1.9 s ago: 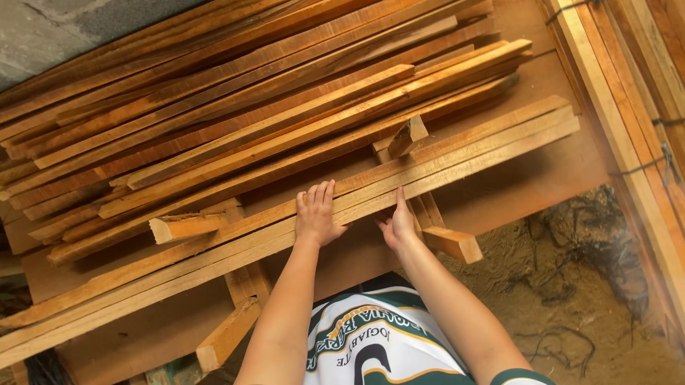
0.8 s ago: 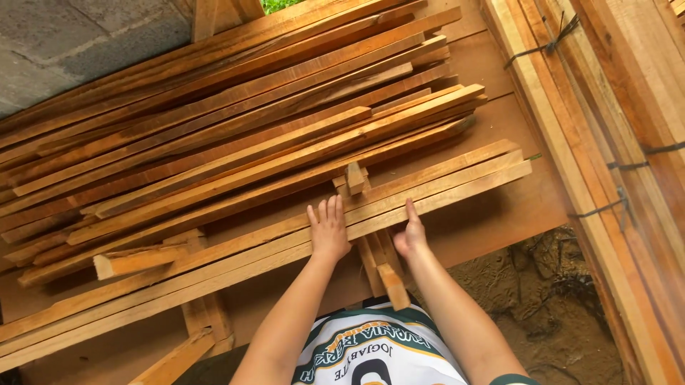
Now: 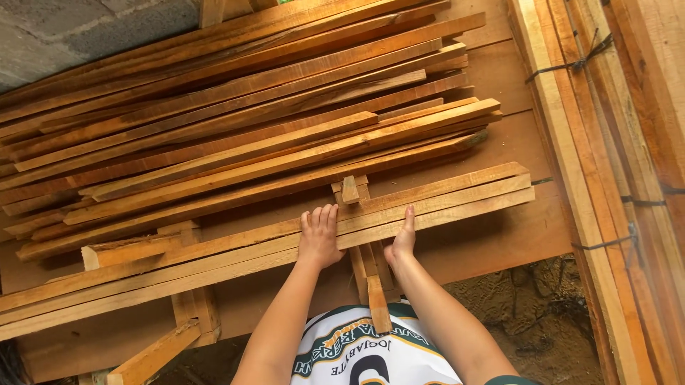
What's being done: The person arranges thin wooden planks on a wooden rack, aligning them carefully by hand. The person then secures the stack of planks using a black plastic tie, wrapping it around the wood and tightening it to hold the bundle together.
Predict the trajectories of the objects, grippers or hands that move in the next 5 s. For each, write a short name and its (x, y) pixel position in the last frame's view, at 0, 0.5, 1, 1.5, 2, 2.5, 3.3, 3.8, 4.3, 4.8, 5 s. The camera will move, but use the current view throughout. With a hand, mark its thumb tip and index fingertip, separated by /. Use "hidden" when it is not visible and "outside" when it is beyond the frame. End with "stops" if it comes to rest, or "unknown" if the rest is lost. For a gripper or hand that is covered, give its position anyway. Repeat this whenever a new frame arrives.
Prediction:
bundle of long pale wooden planks: (255, 251) (250, 250) (241, 247) (245, 239) (252, 248) (239, 246) (248, 249) (249, 254) (244, 250) (235, 250) (238, 256)
left hand: (338, 249)/(333, 205) (339, 251)/(323, 219) (272, 297)/(270, 288) (119, 303)/(145, 305) (94, 273)/(132, 284) (93, 274)/(130, 284) (211, 268)/(238, 279) (192, 251)/(212, 252) (176, 252)/(202, 252) (246, 265)/(226, 279) (261, 302)/(222, 276)
right hand: (415, 210)/(408, 213) (403, 218)/(396, 236) (278, 227)/(287, 215) (99, 283)/(118, 256) (78, 278)/(140, 259) (80, 273)/(124, 255) (213, 243)/(244, 230) (228, 245)/(248, 237) (206, 250)/(231, 237) (237, 269)/(232, 218) (267, 275)/(255, 223)

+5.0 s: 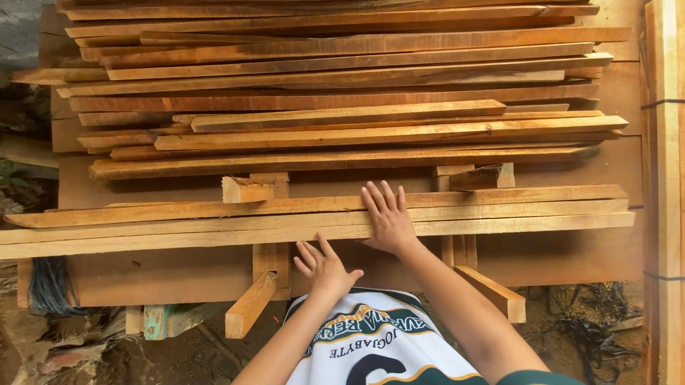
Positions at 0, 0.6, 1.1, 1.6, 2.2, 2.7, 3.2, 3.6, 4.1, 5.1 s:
bundle of long pale wooden planks: (334, 219) (336, 210) (327, 208) (328, 213) (320, 219) (320, 211) (316, 212) (299, 201) stops
left hand: (359, 271)/(318, 236) (319, 234)/(317, 190) (278, 219)/(271, 194) (216, 251)/(184, 227) (163, 212)/(181, 224) (162, 210)/(181, 224) (173, 204)/(193, 229) (149, 249)/(151, 250) (76, 270)/(75, 269) (58, 269)/(68, 267)
right hand: (364, 245)/(365, 190) (365, 243)/(364, 188) (273, 237)/(265, 211) (231, 237)/(227, 210) (160, 209)/(204, 198) (172, 207)/(206, 197) (164, 204)/(193, 186) (94, 259)/(99, 252) (86, 266)/(90, 260) (59, 257)/(60, 265)

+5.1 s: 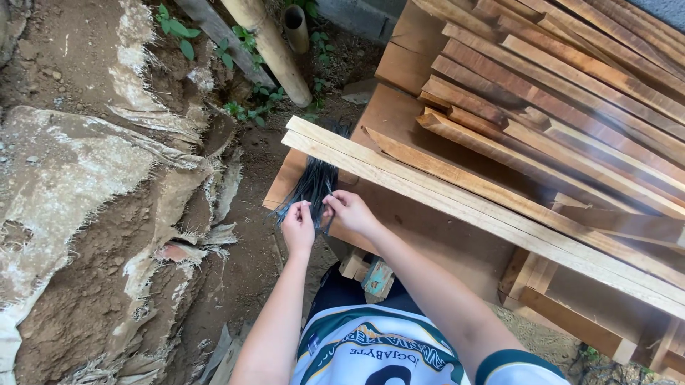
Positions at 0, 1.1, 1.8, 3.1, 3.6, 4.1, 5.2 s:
bundle of long pale wooden planks: (576, 244) (576, 244) (588, 269) (596, 282) stops
black plastic tie: (319, 199) (492, 234) (496, 235) (542, 257) (505, 224) (530, 229) (522, 230)
left hand: (305, 205)/(311, 207) (454, 229)/(455, 228) (456, 233)/(461, 233) (549, 249)/(545, 228) (528, 232)/(537, 232) (529, 236)/(533, 228) (545, 201)/(532, 201)
right hand: (329, 198)/(323, 205) (499, 187)/(502, 203) (497, 193)/(495, 204) (579, 249)/(560, 243) (520, 230)/(518, 226) (546, 228)/(541, 227) (529, 222)/(527, 225)

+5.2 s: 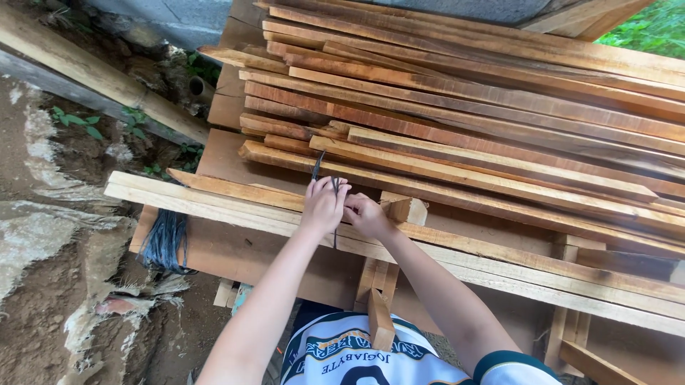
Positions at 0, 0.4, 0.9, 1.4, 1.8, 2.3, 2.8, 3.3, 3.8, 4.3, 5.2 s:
left hand: (345, 188)/(350, 190) (354, 184)/(345, 202) (338, 204)/(338, 203) (347, 209)/(342, 198) (346, 211)/(344, 209) (342, 214)/(344, 214) (342, 211)/(343, 209) (342, 208)/(341, 212) (340, 213)/(336, 229) (342, 225)/(342, 243) (335, 177)/(330, 199)
right hand: (341, 210)/(341, 214) (347, 205)/(343, 214) (346, 194)/(343, 205) (347, 194)/(343, 203) (344, 194)/(343, 196) (349, 210)/(346, 215) (351, 215)/(347, 218) (347, 206)/(341, 203) (354, 187)/(347, 195) (350, 183)/(350, 192) (350, 183)/(349, 193)

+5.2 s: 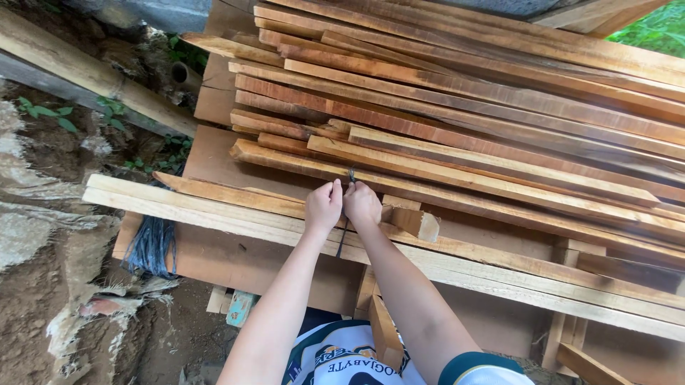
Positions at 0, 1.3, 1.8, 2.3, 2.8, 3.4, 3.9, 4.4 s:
left hand: (340, 182)/(334, 205) (330, 188)/(332, 210) (341, 254)/(346, 278) (342, 265)/(347, 288) (351, 261)/(353, 285) (334, 206)/(333, 224) (342, 221)/(345, 240) (344, 258)/(347, 282)
right hand: (353, 185)/(352, 195) (354, 182)/(349, 194) (351, 186)/(345, 197) (350, 193)/(344, 202) (352, 207)/(358, 218) (357, 191)/(352, 201) (352, 189)/(347, 197) (350, 196)/(348, 202)

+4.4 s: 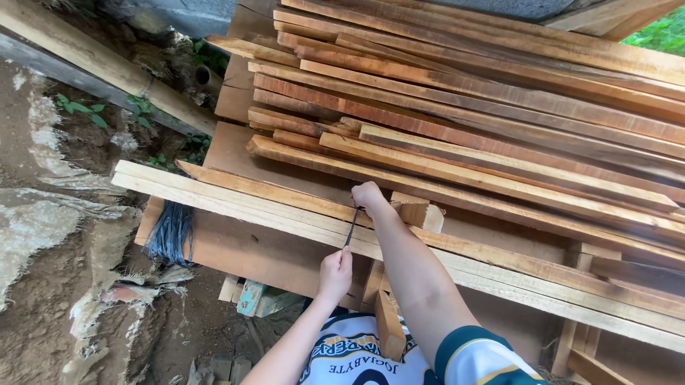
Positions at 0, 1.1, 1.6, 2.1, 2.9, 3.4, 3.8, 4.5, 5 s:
black plastic tie: (354, 220) (362, 213) (357, 210) (358, 207) (359, 204) (360, 204) (359, 205) (355, 208) (360, 217)
left hand: (348, 249)/(350, 272) (318, 204)/(320, 203) (323, 181)/(329, 179) (335, 170)/(336, 173) (350, 173)/(350, 171) (342, 206)/(344, 208) (359, 184)/(356, 186) (347, 196)/(354, 215) (363, 233)/(358, 245)
right hand: (357, 192)/(356, 198) (360, 186)/(351, 193) (352, 197)/(353, 202) (358, 193)/(356, 184) (356, 191)/(358, 206) (355, 194)/(355, 198) (356, 192)/(356, 199) (357, 194)/(350, 198) (351, 187)/(352, 193)

